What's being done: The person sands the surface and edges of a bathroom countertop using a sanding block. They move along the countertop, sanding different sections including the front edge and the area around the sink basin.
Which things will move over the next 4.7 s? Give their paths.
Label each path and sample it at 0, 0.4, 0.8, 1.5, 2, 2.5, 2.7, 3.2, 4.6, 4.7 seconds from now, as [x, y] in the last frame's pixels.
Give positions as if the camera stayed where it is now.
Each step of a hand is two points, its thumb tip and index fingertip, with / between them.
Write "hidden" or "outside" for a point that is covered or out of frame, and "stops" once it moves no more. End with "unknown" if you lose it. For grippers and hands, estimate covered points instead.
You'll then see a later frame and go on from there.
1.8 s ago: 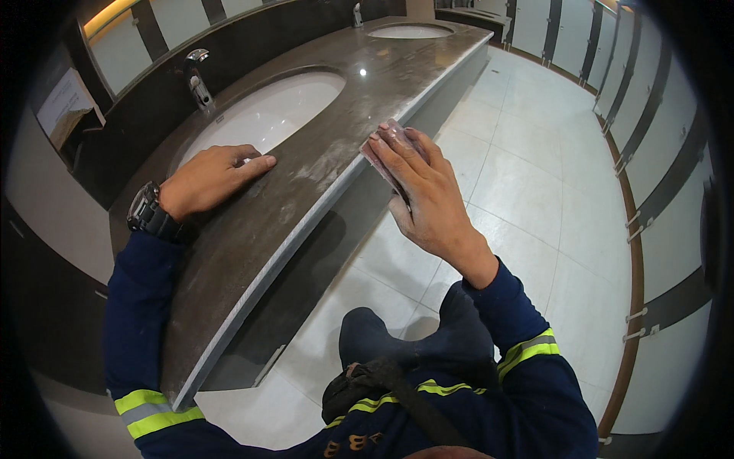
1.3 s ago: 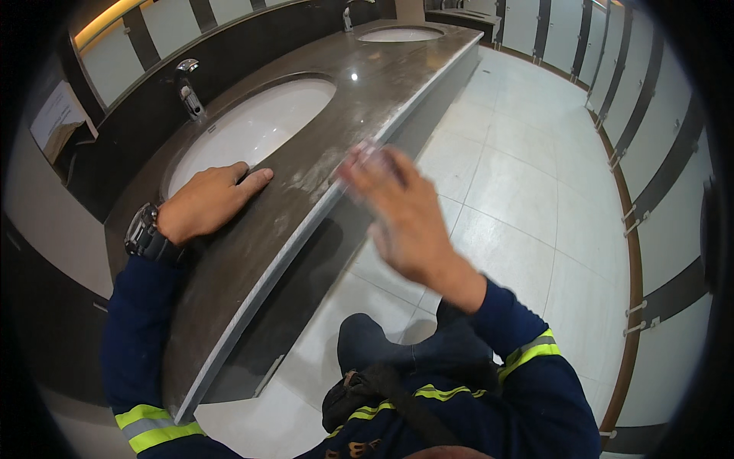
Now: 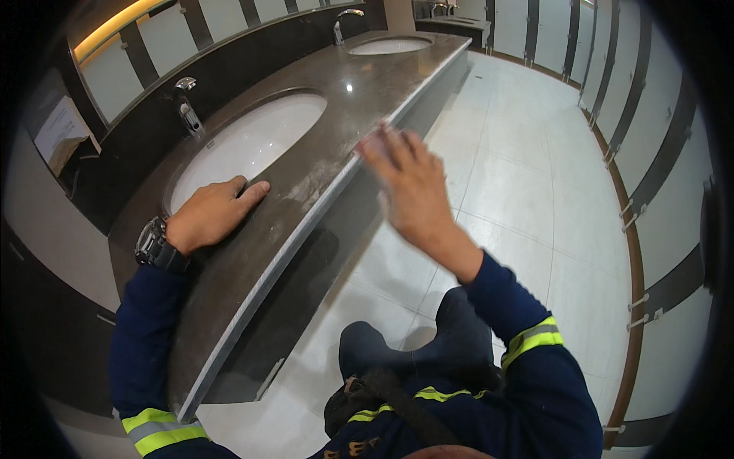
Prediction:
maroon sanding block: [383, 151] [374, 147] [372, 164] [361, 179] [340, 207] [381, 150] [359, 176] [351, 186] [308, 251] [323, 209]
right hand: [388, 189]/[361, 147] [382, 187]/[351, 143] [385, 204]/[354, 155] [372, 223]/[343, 175] [361, 235]/[331, 189] [377, 208]/[348, 163] [369, 220]/[331, 177] [368, 210]/[341, 162] [348, 255]/[296, 223] [352, 252]/[299, 219]

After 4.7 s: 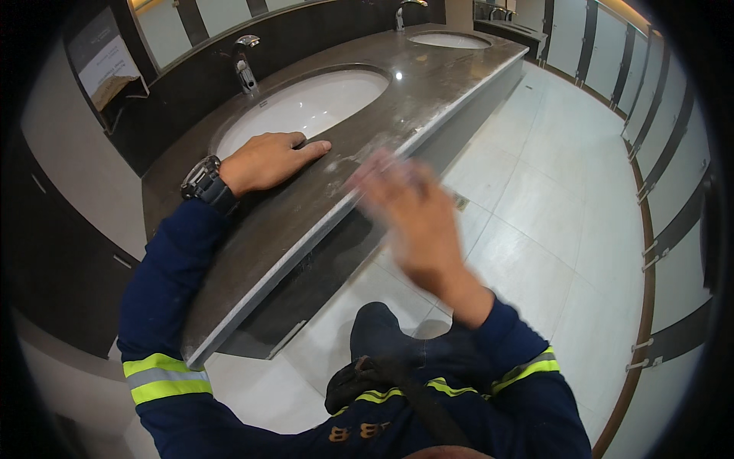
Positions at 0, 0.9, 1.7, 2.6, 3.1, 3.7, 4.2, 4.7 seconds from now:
maroon sanding block: [380, 179] [384, 163] [373, 166] [405, 138] [448, 110] [486, 147] [524, 353] [563, 405]
left hand: [328, 143]/[298, 154] [322, 145]/[295, 153] [325, 144]/[298, 151] [320, 146]/[291, 156] [322, 146]/[292, 155] [326, 164]/[292, 169] [395, 199]/[375, 127] [330, 263]/[299, 170]
right hand: [398, 225]/[356, 183] [405, 207]/[374, 156] [392, 199]/[360, 156] [435, 163]/[412, 118] [457, 136]/[448, 94] [493, 148]/[489, 126] [524, 350]/[523, 335] [560, 415]/[560, 395]

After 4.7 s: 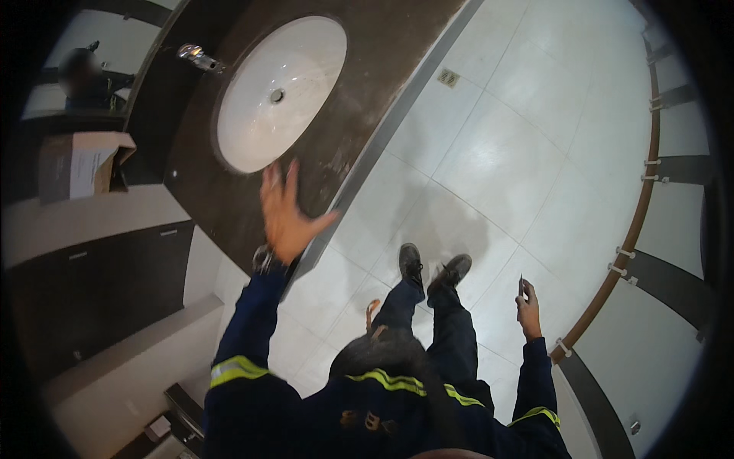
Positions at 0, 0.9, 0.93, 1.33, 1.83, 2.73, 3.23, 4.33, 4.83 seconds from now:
maroon sanding block: [522, 290] [461, 300] [449, 301] [354, 281] [310, 257] [322, 243] [338, 216] [283, 260] [289, 249]
left hand: [334, 214]/[293, 160] [329, 393]/[305, 391] [322, 389]/[300, 388] [250, 359]/[236, 351] [240, 248]/[223, 213] [313, 161]/[302, 124] stops
right hand: [517, 298]/[522, 281] [474, 304]/[468, 288] [462, 304]/[455, 289] [355, 269]/[358, 259] [305, 250]/[325, 245] [329, 231]/[354, 217] [343, 210]/[366, 198] [293, 240]/[319, 219] [303, 225]/[331, 204]

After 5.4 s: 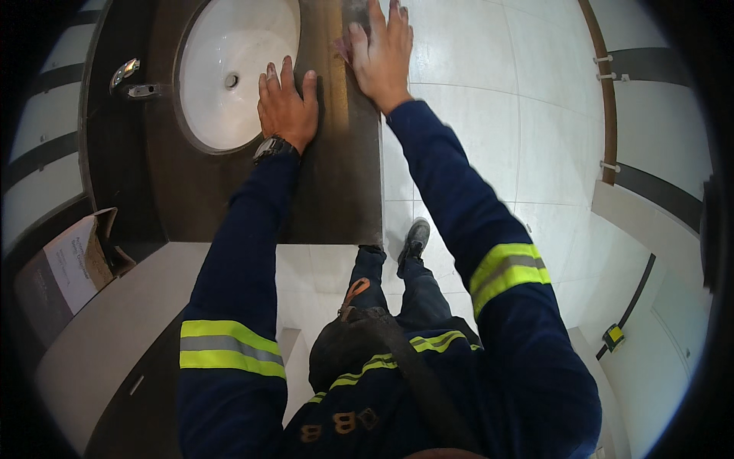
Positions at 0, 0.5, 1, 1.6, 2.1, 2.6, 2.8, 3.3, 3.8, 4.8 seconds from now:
maroon sanding block: [347, 47] [382, 220] [377, 217] [378, 196] [377, 172] [375, 115] [376, 185] [379, 200] [376, 96] [364, 44]
right hand: [351, 49]/[372, 14] [379, 185]/[383, 172] [375, 172]/[379, 171] [374, 150]/[380, 150] [374, 130]/[379, 130] [372, 83]/[378, 86] [373, 145]/[380, 143] [374, 156]/[382, 153] [368, 67]/[386, 69] [356, 11]/[377, 20]

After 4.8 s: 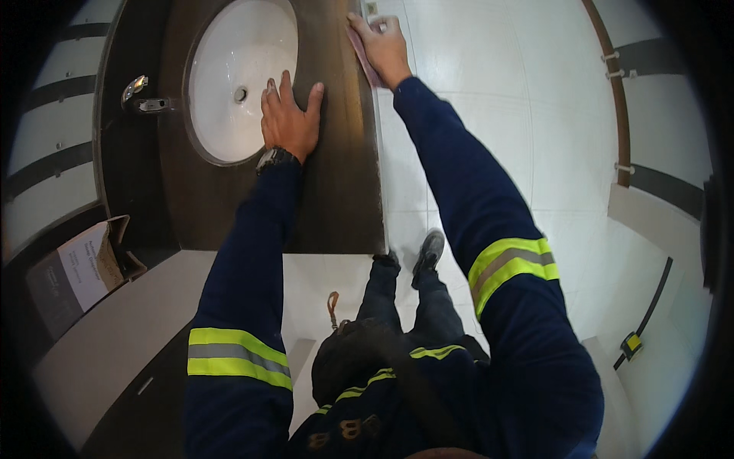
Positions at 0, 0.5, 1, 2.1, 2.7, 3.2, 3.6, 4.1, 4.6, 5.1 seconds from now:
maroon sanding block: [364, 55] [373, 202] [370, 197] [375, 216] [410, 304] [380, 215] [382, 194] [374, 179] [375, 214] [365, 164]
right hand: [351, 23]/[375, 31] [360, 160]/[385, 147] [359, 153]/[374, 155] [364, 195]/[381, 194] [393, 272]/[407, 266] [363, 191]/[387, 186] [369, 171]/[387, 173] [362, 145]/[379, 157] [361, 173]/[377, 173] [356, 140]/[372, 147]

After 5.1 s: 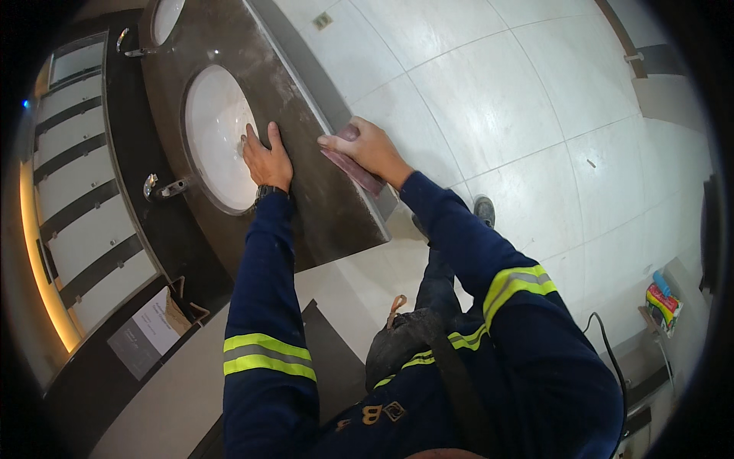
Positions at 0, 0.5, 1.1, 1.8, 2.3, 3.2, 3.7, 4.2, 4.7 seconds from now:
maroon sanding block: [352, 166] [336, 155] [352, 178] [332, 140] [352, 171] [336, 148] [516, 244] [545, 325] [577, 302]
right hand: [330, 151]/[355, 148] [311, 136]/[337, 135] [317, 139]/[343, 128] [310, 132]/[334, 111] [324, 149]/[346, 138] [312, 136]/[338, 128] [509, 220]/[517, 223] [551, 307]/[551, 309] [591, 297]/[589, 291]

